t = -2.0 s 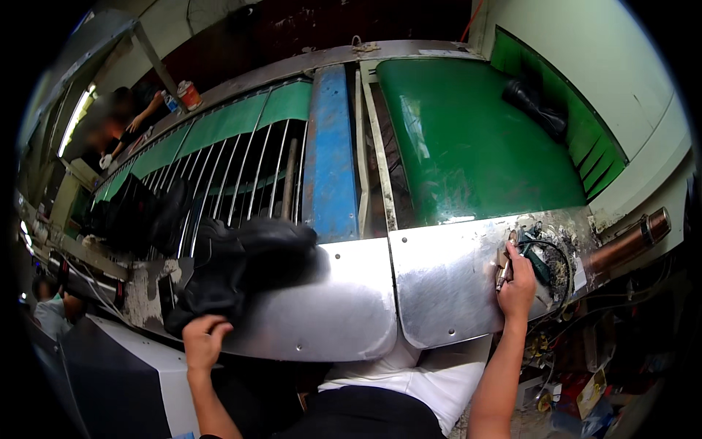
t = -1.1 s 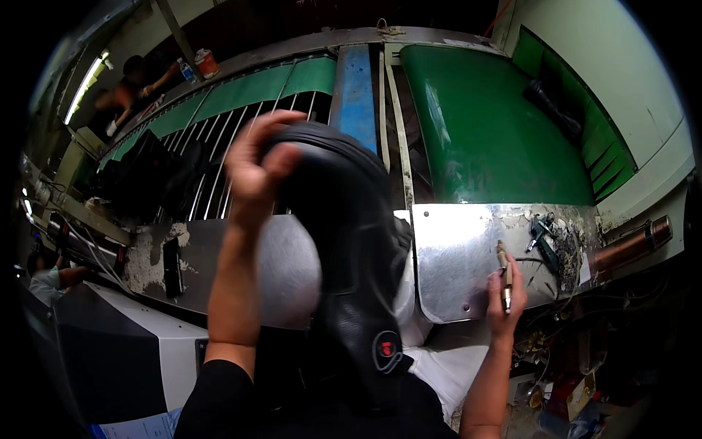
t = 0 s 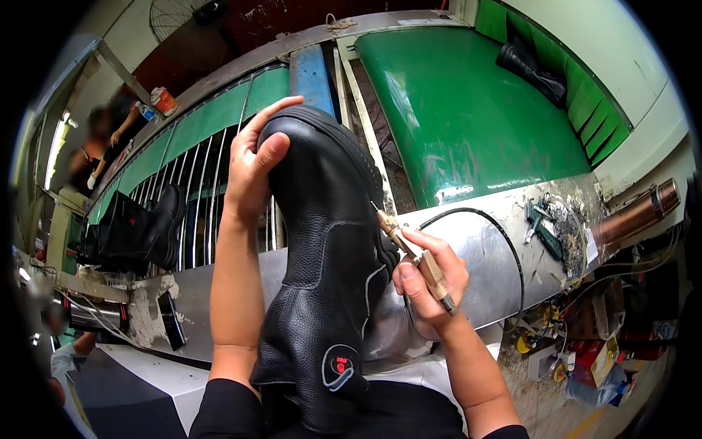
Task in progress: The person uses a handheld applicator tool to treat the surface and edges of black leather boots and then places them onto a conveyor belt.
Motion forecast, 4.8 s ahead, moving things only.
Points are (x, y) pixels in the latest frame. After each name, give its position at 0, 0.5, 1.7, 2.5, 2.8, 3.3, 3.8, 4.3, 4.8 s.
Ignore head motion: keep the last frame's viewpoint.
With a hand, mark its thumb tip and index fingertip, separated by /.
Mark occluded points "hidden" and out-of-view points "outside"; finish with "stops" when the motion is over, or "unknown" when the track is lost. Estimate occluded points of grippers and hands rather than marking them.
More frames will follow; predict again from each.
metal applicator tool with hose: (418, 259) (405, 293) (384, 294) (431, 352) (488, 367) (499, 348) (516, 322) (495, 316) (528, 293)
black leather boot: (324, 263) (308, 267) (268, 251) (310, 251) (327, 241) (351, 222) (345, 222) (354, 267) (356, 196)
left hand: (283, 140)/(299, 104) (263, 129)/(284, 107) (268, 355)/(291, 351) (343, 367)/(374, 366) (403, 349)/(436, 357) (461, 292)/(499, 310) (270, 239)/(268, 218) (319, 305)/(306, 274) (307, 126)/(307, 107)
right hand: (399, 270)/(405, 234) (395, 298)/(396, 270) (369, 291)/(367, 273) (419, 355)/(411, 337) (479, 367)/(472, 350) (490, 344)/(504, 323) (511, 318)/(511, 296) (488, 311)/(493, 296) (516, 294)/(525, 276)

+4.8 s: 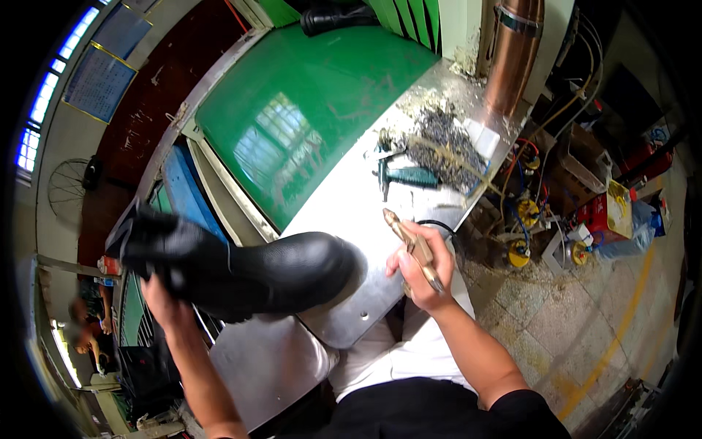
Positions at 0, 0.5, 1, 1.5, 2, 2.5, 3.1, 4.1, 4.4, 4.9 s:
metal applicator tool with hose: (415, 249) (423, 237) (427, 224) (437, 220) (421, 226) (423, 233) (252, 321) (287, 322) (301, 321) (279, 317)
black leather boot: (230, 269) (267, 64) (276, 59) stops
black leather boot: (143, 371) (143, 371) (154, 365) (220, 372) (210, 369) (154, 427) (198, 363) (204, 351) (220, 355) (192, 317)
left hand: (154, 262)/(151, 245) (191, 111)/(184, 86) (137, 361)/(132, 367) (265, 438)/(255, 426) (228, 318)/(202, 284) (162, 405)/(118, 379) (159, 317)/(141, 266) (141, 281)/(151, 246) (148, 288)/(167, 266) (197, 371)/(207, 359)
right hand: (398, 261)/(398, 236) (411, 243)/(417, 212) (411, 230)/(419, 195) (419, 227)/(422, 194) (408, 233)/(411, 200) (409, 240)/(414, 206) (252, 335)/(226, 289) (283, 332)/(270, 309) (295, 330)/(284, 311) (265, 324)/(263, 307)

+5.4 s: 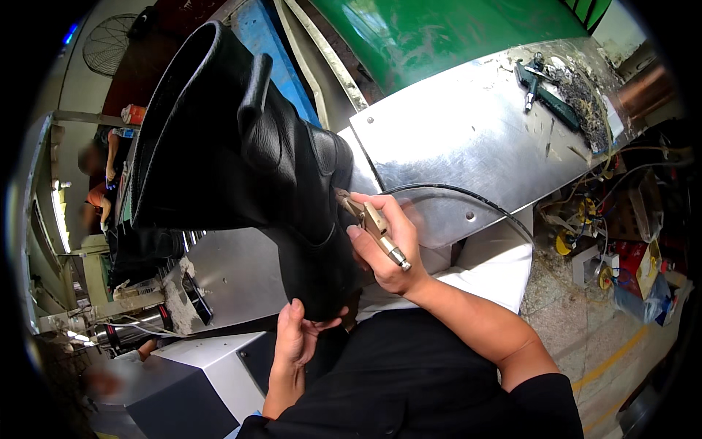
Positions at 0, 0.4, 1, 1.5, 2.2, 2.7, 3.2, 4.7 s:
metal applicator tool with hose: (374, 227) (424, 261) (517, 274) (527, 201) (522, 160) (544, 178) (547, 166) (569, 164)
black leather boot: (258, 176) (282, 164) (328, 121) (358, 113) (324, 136) (314, 135) outside outside
black leather boot: (145, 250) (145, 250) (145, 250) (145, 250) (145, 250) (145, 250) (145, 250) (218, 225)
left hand: (293, 297)/(323, 287) (328, 290)/(367, 281) (437, 210)/(493, 224) (494, 189)/(508, 181) (305, 164)/(271, 132) (216, 111)/(223, 86) unknown
right hand: (352, 230)/(353, 201) (404, 268)/(397, 239) (502, 273)/(511, 240) (518, 193)/(528, 171) (506, 150)/(506, 132) (530, 174)/(531, 154) (535, 165)/(547, 140) (556, 154)/(562, 131)

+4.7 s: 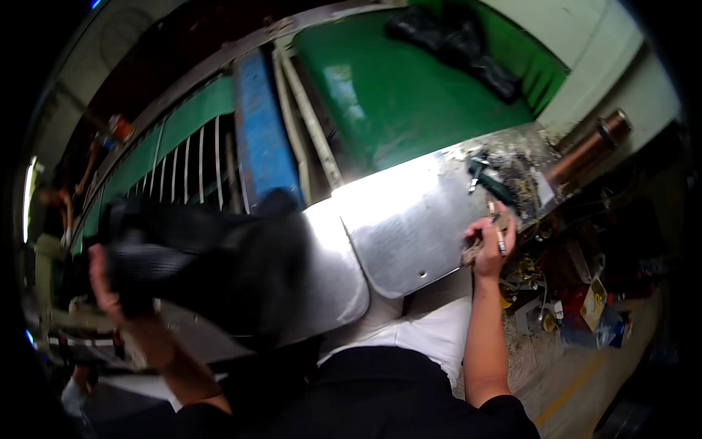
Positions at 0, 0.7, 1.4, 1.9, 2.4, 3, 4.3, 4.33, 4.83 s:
metal applicator tool with hose: (498, 227) (481, 221) (459, 243) (394, 253) (360, 222) (368, 270) (357, 292) (358, 293) (344, 246)
black leather boot: (208, 263) (284, 279) (296, 249) (295, 246) (285, 249) (266, 266) (250, 235) (251, 234) (265, 232)
left hand: (98, 293)/(95, 254) (268, 200)/(275, 207) (215, 212)/(222, 146) (244, 175)/(258, 116) (231, 144)/(252, 108) (186, 149)/(224, 139) (272, 353)/(298, 345) (273, 353)/(300, 345) (293, 345)/(316, 338)
right hand: (487, 221)/(494, 203) (470, 220)/(477, 202) (447, 244)/(455, 223) (375, 264)/(377, 219) (340, 236)/(339, 196) (355, 277)/(350, 251) (341, 295)/(342, 269) (342, 296)/(343, 271) (337, 253)/(344, 220)

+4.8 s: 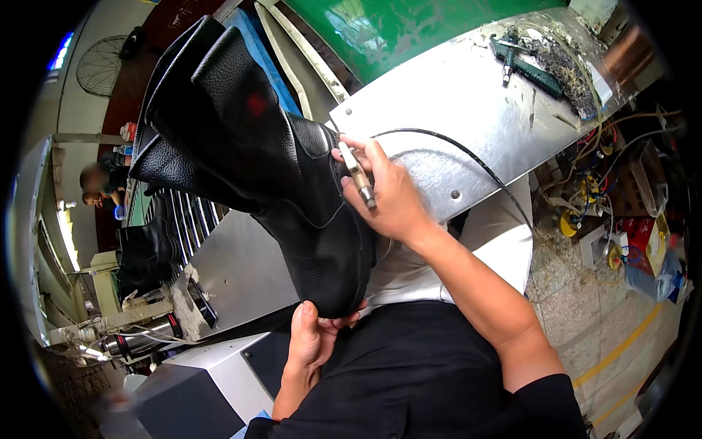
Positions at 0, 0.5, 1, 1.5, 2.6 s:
metal applicator tool with hose: (355, 172) (381, 163) (424, 243) (515, 255) (500, 168)
black leather boot: (269, 176) (272, 172) (279, 167) (315, 114) (308, 174)
left hand: (304, 301)/(343, 287) (311, 296)/(347, 280) (325, 288)/(365, 275) (441, 185)/(501, 207) (331, 214)/(304, 170)
right hand: (348, 182)/(349, 140) (364, 174)/(353, 151) (410, 252)/(397, 222) (500, 256)/(509, 213) (483, 163)/(490, 133)

